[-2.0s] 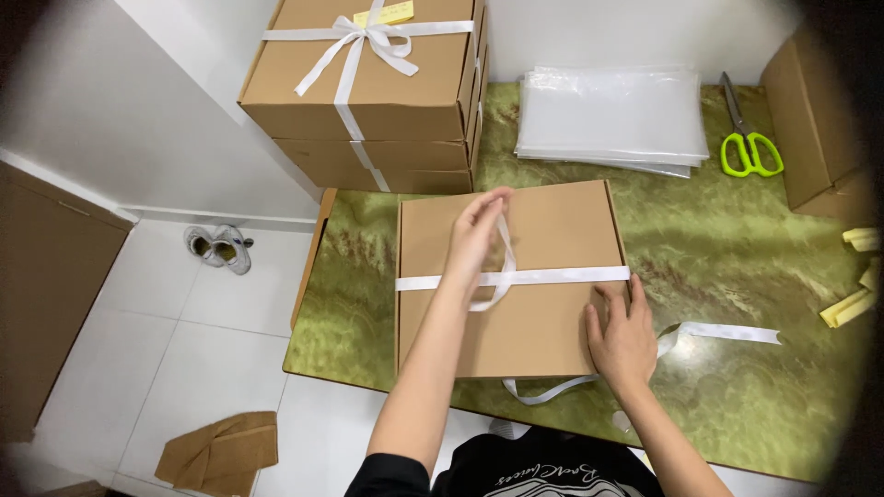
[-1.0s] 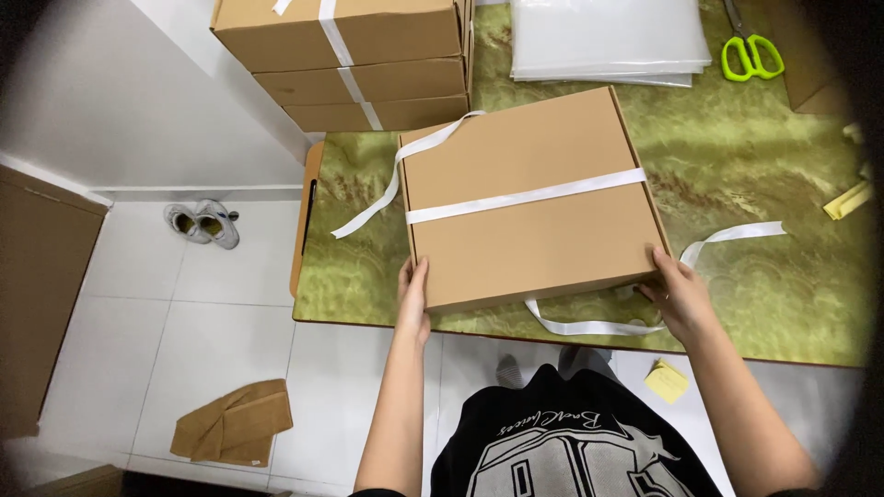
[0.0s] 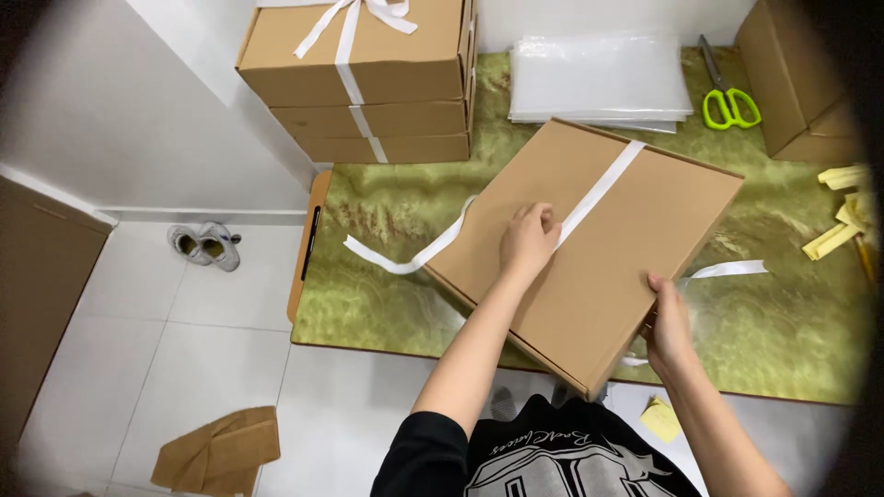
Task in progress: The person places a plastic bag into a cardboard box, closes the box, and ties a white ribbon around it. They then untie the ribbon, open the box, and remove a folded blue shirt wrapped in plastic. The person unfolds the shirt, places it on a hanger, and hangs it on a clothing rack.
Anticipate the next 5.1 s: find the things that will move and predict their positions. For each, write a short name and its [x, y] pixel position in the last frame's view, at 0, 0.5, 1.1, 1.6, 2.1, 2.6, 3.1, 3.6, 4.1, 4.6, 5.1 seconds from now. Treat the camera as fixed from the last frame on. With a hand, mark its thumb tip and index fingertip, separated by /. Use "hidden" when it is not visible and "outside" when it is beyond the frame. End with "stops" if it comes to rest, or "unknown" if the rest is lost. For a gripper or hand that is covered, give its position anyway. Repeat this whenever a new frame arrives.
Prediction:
brown cardboard mailer box: [587, 246] [601, 256] [669, 279] [710, 212] [681, 186] [654, 186] [640, 210] stops
white ribbon: [569, 224] [583, 211] [425, 207] [511, 241] [494, 255] [427, 331] [523, 356] outside outside outside outside
left hand: [560, 228]/[551, 213] [580, 210]/[577, 215] [405, 207]/[399, 210] [521, 236]/[506, 222] [500, 285]/[488, 255] [428, 352]/[415, 319] [575, 388]/[576, 394] outside outside outside outside/[582, 496]
right hand: [648, 275]/[645, 282] [696, 264]/[689, 272] [796, 292]/[785, 289] [790, 266]/[755, 269] [716, 242]/[698, 251] [689, 260]/[645, 288] [702, 394]/[687, 390] [688, 490]/[643, 496] outside outside outside

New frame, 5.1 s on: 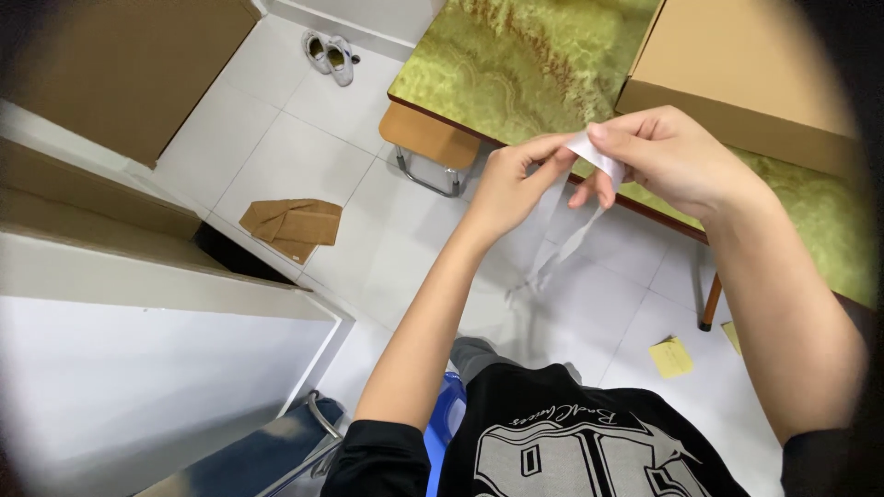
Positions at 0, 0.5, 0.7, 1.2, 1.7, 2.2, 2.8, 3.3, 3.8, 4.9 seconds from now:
white ribbon: [588, 152] [626, 142] [636, 146] [637, 144] [657, 141] [583, 191] [573, 216] [651, 205] [672, 172] [609, 194]
left hand: [570, 152]/[586, 140] [599, 143]/[614, 128] [607, 137]/[644, 99] [600, 190]/[618, 136] [671, 198]/[701, 208] [586, 93]/[636, 89] [471, 121]/[504, 105] [549, 180]/[593, 188] [671, 259]/[689, 246] [619, 85]/[664, 106]
right hand: [586, 131]/[581, 176] [625, 125]/[601, 148] [620, 136]/[599, 161] [631, 139]/[604, 148] [669, 106]/[631, 82] [592, 246]/[567, 274] [645, 288]/[623, 298] [664, 208]/[625, 192] [686, 108]/[660, 90] [602, 257]/[583, 250]

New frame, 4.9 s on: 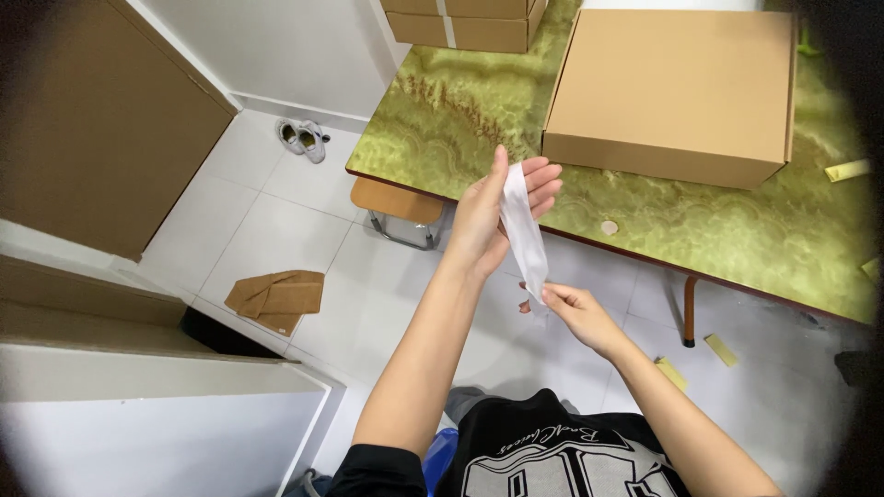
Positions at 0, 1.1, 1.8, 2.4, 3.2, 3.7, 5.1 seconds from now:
brown cardboard mailer box: [673, 91] [673, 91] [673, 91] [673, 91] [659, 96] [569, 140] [527, 144]
white ribbon: [524, 235] [800, 295] outside outside outside hidden hidden
left hand: [500, 149]/[545, 159] outside outside outside [573, 171]/[571, 161] [513, 208]/[520, 220] [463, 64]/[462, 87]
right hand: [539, 290]/[523, 286] [752, 322]/[763, 264] outside outside [762, 151]/[765, 134] [676, 186]/[676, 168] [616, 165]/[627, 158]

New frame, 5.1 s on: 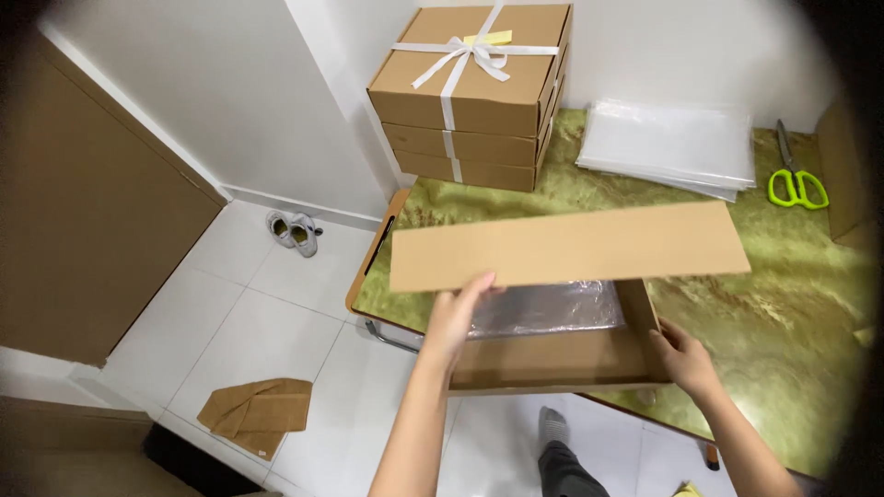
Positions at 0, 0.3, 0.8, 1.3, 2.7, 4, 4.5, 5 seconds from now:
brown cardboard mailer box: [552, 311] [543, 255] [522, 220] [513, 217] stops
clear plastic zip bag: [546, 309] [546, 309] [546, 309] [527, 290] [565, 311] [577, 353] [568, 357] [556, 353]
left hand: [500, 269]/[492, 276] [478, 120]/[482, 138] [462, 76]/[449, 83] [489, 328]/[472, 268] [451, 290]/[418, 267] [502, 475]/outside [482, 461]/[480, 496] [467, 457]/[469, 486]
right hand: [645, 329]/[653, 316] [633, 286]/[636, 270] [627, 259]/[628, 234] [587, 266]/[605, 268] [645, 247]/[659, 218] [508, 487]/outside [576, 454]/[587, 486] [715, 429]/[711, 455]

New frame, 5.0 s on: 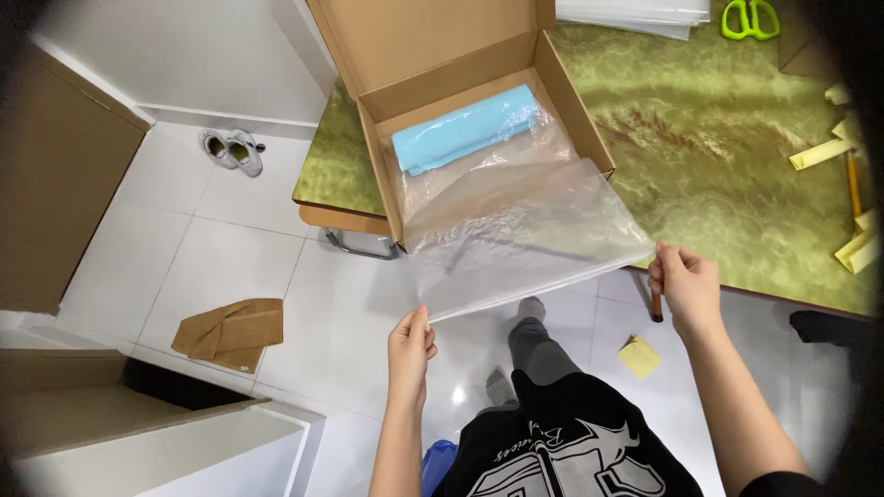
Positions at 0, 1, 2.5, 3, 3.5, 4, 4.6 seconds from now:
clear plastic zip bag: [511, 214] [511, 198] [504, 232] [504, 226] [520, 213] stops
left hand: [425, 309]/[429, 332] [616, 275]/[611, 249] [615, 273]/[613, 270] [606, 277]/[629, 264] [475, 302]/[481, 287] [449, 286]/[462, 264] [434, 282]/[442, 253]
right hand: [657, 245]/[652, 268] [672, 232]/[670, 265] [637, 255]/[632, 258] [643, 267]/[633, 272] [666, 260]/[659, 272] [624, 252]/[615, 270] [490, 242]/[492, 195]

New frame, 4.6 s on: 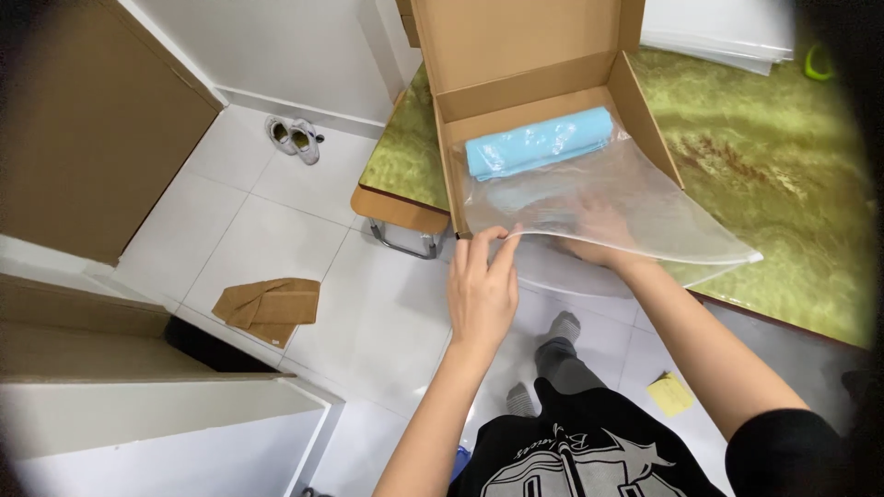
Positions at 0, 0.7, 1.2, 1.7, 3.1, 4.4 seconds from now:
clear plastic zip bag: [587, 214] [581, 213] [588, 192] [608, 139] [561, 104] [543, 40]
rolled light blue shirt: [539, 144] [539, 144] [544, 132] [543, 71] [597, 94] [584, 91]
left hand: [503, 261]/[518, 232] [477, 214]/[487, 190] [467, 134]/[479, 128] [471, 104]/[475, 90] outside outside
right hand: [548, 240]/[555, 196] [556, 177]/[564, 164] [524, 112]/[545, 157] [527, 77]/[547, 94] [625, 114]/[617, 122] [591, 110]/[584, 98]

